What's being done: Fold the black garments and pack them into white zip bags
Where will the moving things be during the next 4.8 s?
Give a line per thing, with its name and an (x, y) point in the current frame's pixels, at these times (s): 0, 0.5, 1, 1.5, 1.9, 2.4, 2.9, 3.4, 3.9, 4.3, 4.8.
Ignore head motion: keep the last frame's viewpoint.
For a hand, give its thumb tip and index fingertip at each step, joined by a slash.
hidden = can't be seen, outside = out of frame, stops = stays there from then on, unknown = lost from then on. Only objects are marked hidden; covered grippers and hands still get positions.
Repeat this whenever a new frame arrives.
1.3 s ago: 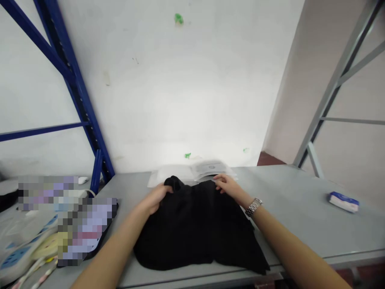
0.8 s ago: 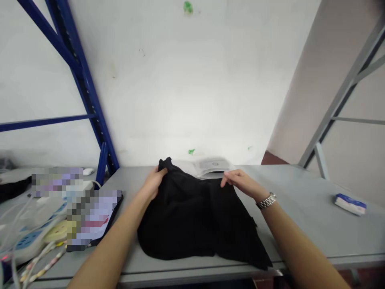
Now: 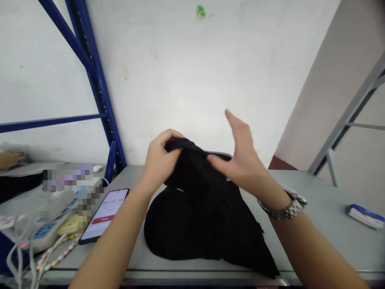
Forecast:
black balaclava: (196, 173) hidden (230, 215) (218, 219) (218, 218) (222, 216) (200, 232) stops
black balaclava: hidden hidden hidden hidden hidden hidden hidden (227, 207) (217, 214) (219, 178) (230, 162)
white ROCKBROS zip bag: (221, 166) (221, 166) (221, 166) (221, 166) (221, 166) (221, 166) (223, 166) (225, 205) (215, 214) (205, 195) (184, 169)
left hand: (180, 150)/(187, 144) (209, 211)/(209, 185) (177, 190)/(180, 189) (174, 184)/(170, 186) (157, 217)/(167, 188) (197, 178)/(193, 182) (200, 227)/(207, 202) (186, 172)/(192, 179) (195, 189)/(189, 196) (181, 174)/(180, 179) (168, 167)/(167, 167)
right hand: (209, 155)/(217, 119) (232, 125)/(229, 131) (250, 171)/(248, 174) (251, 209)/(241, 198) (240, 198)/(237, 188) (244, 190)/(240, 180) (222, 166)/(222, 170) (233, 183)/(230, 180) (219, 203)/(210, 193) (223, 180)/(223, 171) (233, 166)/(239, 165)

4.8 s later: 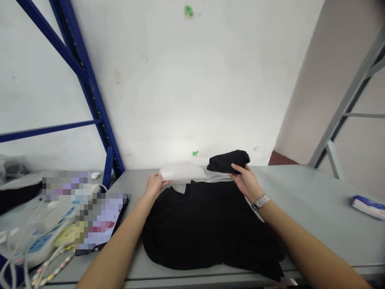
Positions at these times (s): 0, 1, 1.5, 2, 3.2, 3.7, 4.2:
black balaclava: (229, 161) (204, 184) (204, 203) (199, 201) (192, 218) (194, 215) (201, 224)
left hand: (166, 170)/(165, 170) (205, 201)/(199, 173) (183, 180)/(180, 177) (162, 189)/(171, 185) (152, 227)/(157, 221) (175, 208)/(171, 207) (171, 179)/(171, 187)
right hand: (232, 165)/(238, 163) (215, 185)/(215, 180) unknown

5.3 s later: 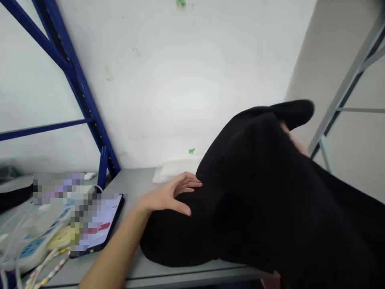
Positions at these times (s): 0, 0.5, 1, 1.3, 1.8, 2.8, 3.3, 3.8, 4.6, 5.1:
black balaclava: (265, 181) (250, 183) (206, 220) stops
black balaclava: hidden hidden hidden hidden hidden hidden hidden hidden (212, 223) (244, 153)
white ROCKBROS zip bag: (218, 167) (218, 167) (218, 167) (218, 167) (213, 167) (228, 279) (203, 286) (202, 264) (208, 223) (182, 170)
left hand: (193, 220)/(203, 189) (162, 177)/(166, 172) (171, 190)/(173, 182) (180, 199)/(182, 181) (187, 268)/(207, 211) (195, 205)/(193, 210) (196, 202)/(194, 208) (195, 196)/(194, 208) (196, 191)/(197, 193) (160, 165)/(159, 165)

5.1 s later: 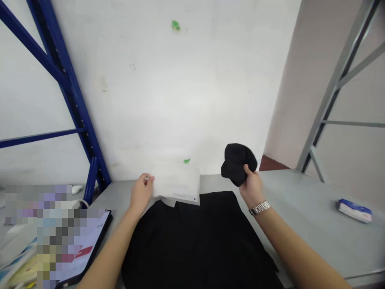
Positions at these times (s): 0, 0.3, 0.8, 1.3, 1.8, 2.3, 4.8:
black balaclava: (239, 164) (213, 182) (205, 186) (184, 206) (189, 216) (190, 216) (191, 204)
left hand: (153, 177)/(153, 177) (170, 204)/(175, 189) (175, 185)/(176, 176) (188, 197)/(190, 195) (175, 201)/(164, 185) (170, 219)/(174, 215) (172, 182)/(176, 193)
right hand: (244, 164)/(243, 160) (217, 179)/(214, 179) (213, 177)/(209, 175) (190, 242)/(182, 193) (218, 189)/(213, 180) (205, 197)/(206, 197) (182, 219)/(174, 217)

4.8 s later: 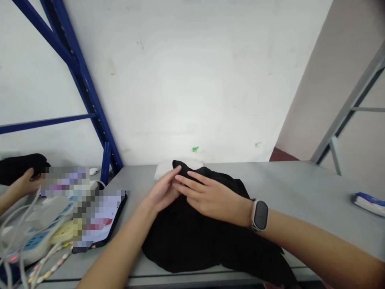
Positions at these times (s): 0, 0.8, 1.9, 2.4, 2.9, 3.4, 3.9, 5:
black balaclava: (202, 189) (211, 169) (205, 212) (212, 224) (211, 226) (209, 225) (215, 225) (210, 227)
left hand: (183, 168)/(187, 178) (173, 162)/(193, 180) (153, 198)/(153, 186) (171, 249)/(175, 213) (151, 239)/(159, 237) (161, 215)/(154, 224) (196, 192)/(196, 186) (150, 214)/(144, 216)
right hand: (193, 202)/(185, 199) (230, 123)/(233, 125) (250, 195)/(246, 176) (267, 230)/(253, 207) (290, 259)/(275, 253) (259, 217)/(268, 231) (244, 189)/(239, 179) (259, 212)/(261, 216)

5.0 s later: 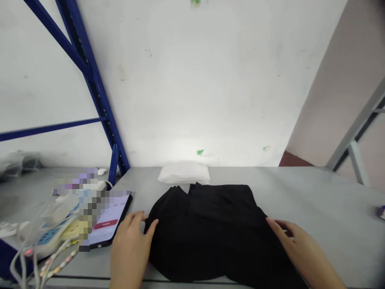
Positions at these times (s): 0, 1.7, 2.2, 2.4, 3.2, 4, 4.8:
black balaclava: (214, 233) (198, 229) (206, 227) (199, 234) (216, 230) (232, 236) (223, 242)
white ROCKBROS zip bag: (184, 173) (184, 173) (184, 173) (184, 173) (184, 173) (182, 193) (182, 203)
left hand: (154, 216)/(147, 218) (178, 223)/(183, 216) (200, 235)/(190, 214) (200, 233)/(196, 219) (214, 218)/(208, 201) (167, 177)/(175, 185) (174, 225)/(182, 225)
right hand: (267, 220)/(269, 224) (208, 218)/(205, 203) (212, 219)/(203, 210) (206, 225)/(199, 220) (217, 235)/(208, 220) (238, 225)/(232, 212) (230, 228)/(224, 225)

